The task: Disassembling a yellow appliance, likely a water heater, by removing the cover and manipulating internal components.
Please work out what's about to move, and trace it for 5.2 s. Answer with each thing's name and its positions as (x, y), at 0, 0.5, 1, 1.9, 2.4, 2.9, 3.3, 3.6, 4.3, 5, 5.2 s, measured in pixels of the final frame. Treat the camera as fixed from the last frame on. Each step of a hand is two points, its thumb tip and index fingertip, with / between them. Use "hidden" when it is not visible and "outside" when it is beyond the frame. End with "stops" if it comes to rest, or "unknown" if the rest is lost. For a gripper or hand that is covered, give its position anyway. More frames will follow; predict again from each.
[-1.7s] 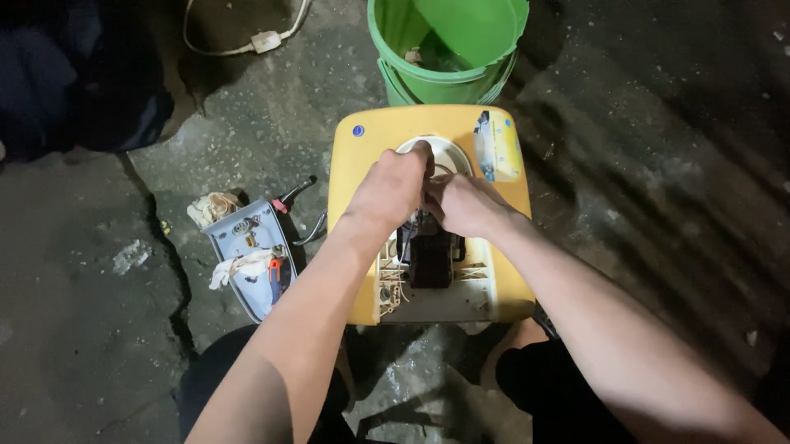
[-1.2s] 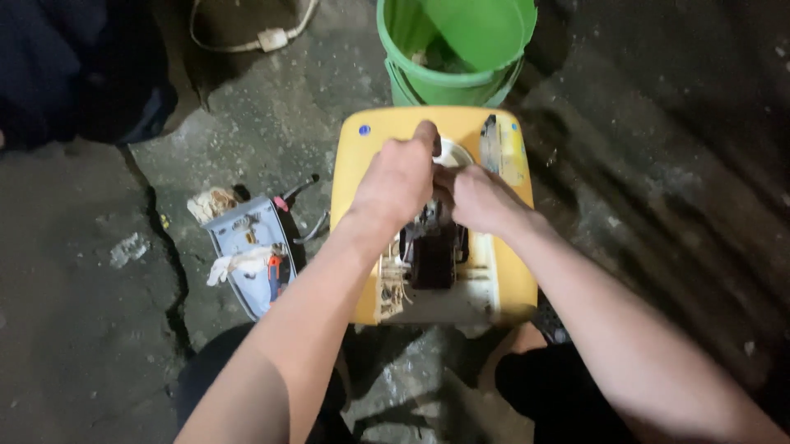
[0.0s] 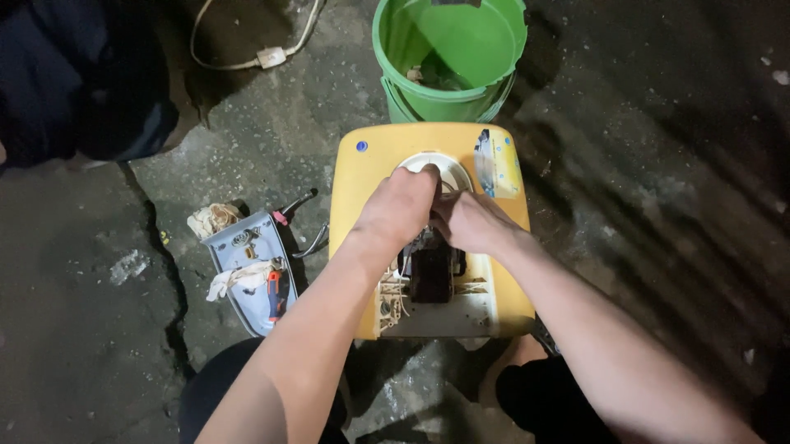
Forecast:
small metal hand tool: hidden (434, 184) hidden hidden (424, 187) (422, 190) hidden hidden hidden (423, 214) (423, 212)
left hand: (417, 197)/(426, 173) (415, 197)/(426, 169) (422, 198)/(436, 175) (418, 198)/(421, 182) (411, 186)/(410, 176) (413, 190)/(405, 181) (404, 193)/(404, 185) (411, 194)/(410, 187) (417, 205)/(422, 177) (413, 195)/(428, 174) (414, 196)/(429, 177)
right hand: (438, 229)/(449, 219) (441, 231)/(449, 223) (441, 228)/(451, 228) (439, 230)/(446, 226) (453, 226)/(455, 215) (465, 251)/(466, 249) (451, 252)/(455, 247) (454, 231)/(461, 235) (424, 220)/(436, 223) (421, 220)/(430, 216) (425, 228)/(441, 209)

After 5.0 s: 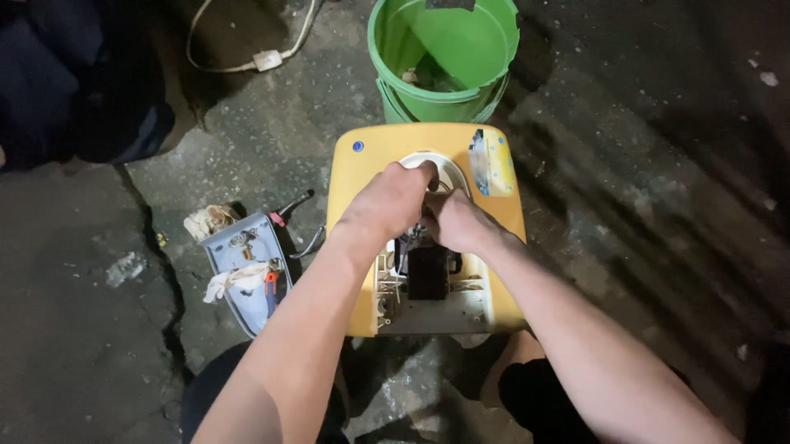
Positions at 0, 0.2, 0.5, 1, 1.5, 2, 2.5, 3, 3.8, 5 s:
small metal hand tool: (420, 212) (420, 210) (421, 208) (417, 207) (421, 200) (417, 186) (419, 193) hidden hidden (417, 208)
left hand: (410, 193)/(424, 172) (411, 195)/(425, 175) (416, 195)/(424, 182) (420, 197)/(418, 191) (404, 189)/(409, 186) (415, 172)/(412, 158) (415, 171)/(413, 159) (421, 181)/(426, 163) (410, 184)/(418, 169) (403, 196)/(416, 188)
right hand: (418, 218)/(427, 214) (421, 226)/(437, 207) (425, 221)/(436, 215) (430, 222)/(435, 219) (421, 221)/(435, 213) (439, 232)/(447, 226) (454, 235)/(454, 235) (462, 226)/(457, 232) (449, 227)/(448, 229) (413, 217)/(427, 216)

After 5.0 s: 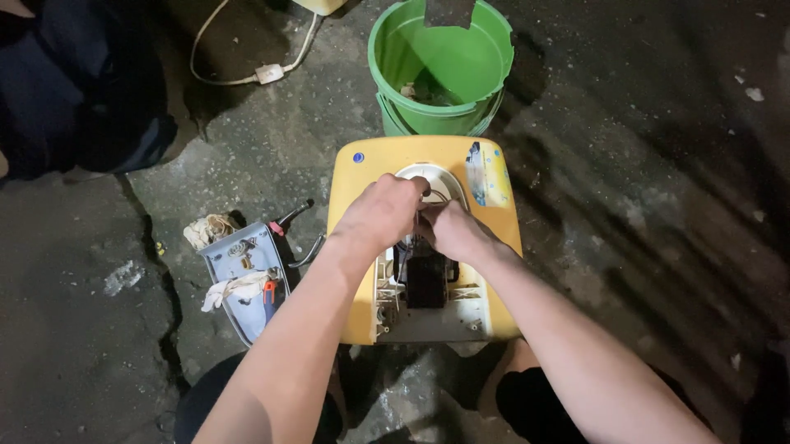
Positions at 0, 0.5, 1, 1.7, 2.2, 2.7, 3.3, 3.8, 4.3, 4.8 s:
small metal hand tool: (416, 220) (416, 211) (419, 201) hidden hidden hidden hidden hidden hidden hidden
left hand: (403, 207)/(415, 199) (401, 198)/(409, 187) (408, 193)/(416, 177) (407, 199)/(414, 176) (400, 206)/(412, 188) (405, 202)/(414, 184) (419, 219)/(418, 196) (408, 210)/(408, 204) stops
right hand: (411, 227)/(425, 226) (422, 230)/(429, 213) (432, 233)/(434, 217) (447, 261)/(434, 254) (434, 267)/(434, 242) (423, 225)/(437, 224) (427, 225)/(439, 229) (427, 221)/(437, 228) stops

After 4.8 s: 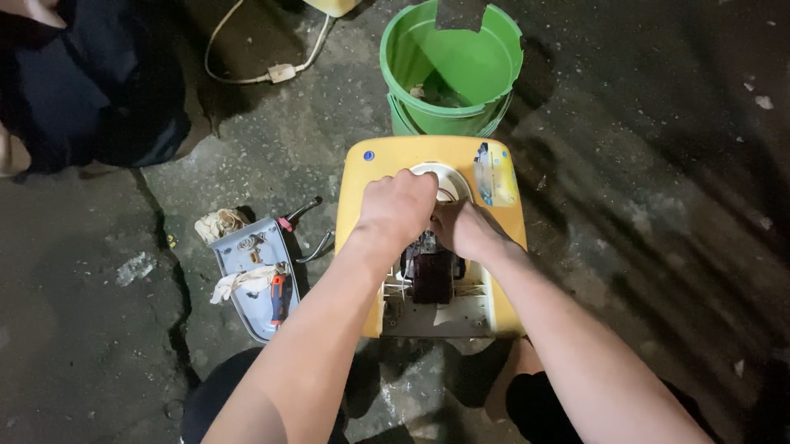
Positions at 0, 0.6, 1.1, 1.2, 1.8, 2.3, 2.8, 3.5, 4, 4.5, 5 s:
right hand: (435, 219)/(444, 231) (432, 219)/(446, 234) (433, 223)/(442, 232) (433, 222)/(442, 231) (430, 223)/(446, 235) (435, 224)/(450, 235) (436, 251)/(445, 250) (451, 250)/(454, 245) (433, 252)/(451, 248) (433, 251)/(443, 228) (428, 240)/(445, 227)

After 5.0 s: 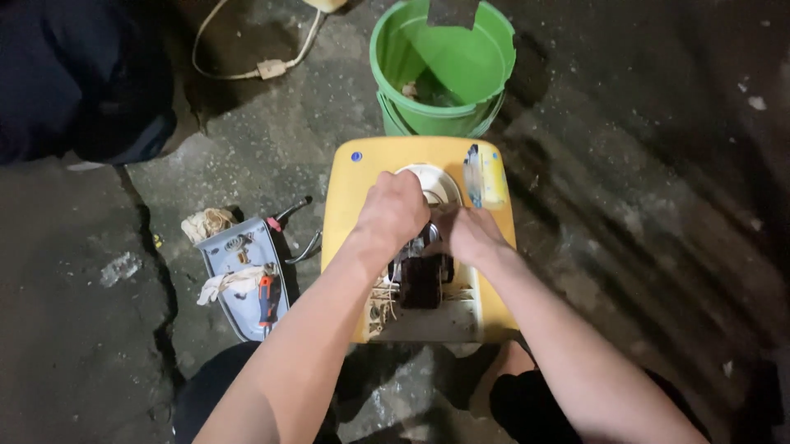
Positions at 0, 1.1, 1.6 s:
left hand: (414, 202)/(408, 207) (402, 202)/(400, 205) (390, 202)/(388, 202)
right hand: (422, 247)/(439, 233) (423, 255)/(439, 247) (424, 247)/(417, 237)

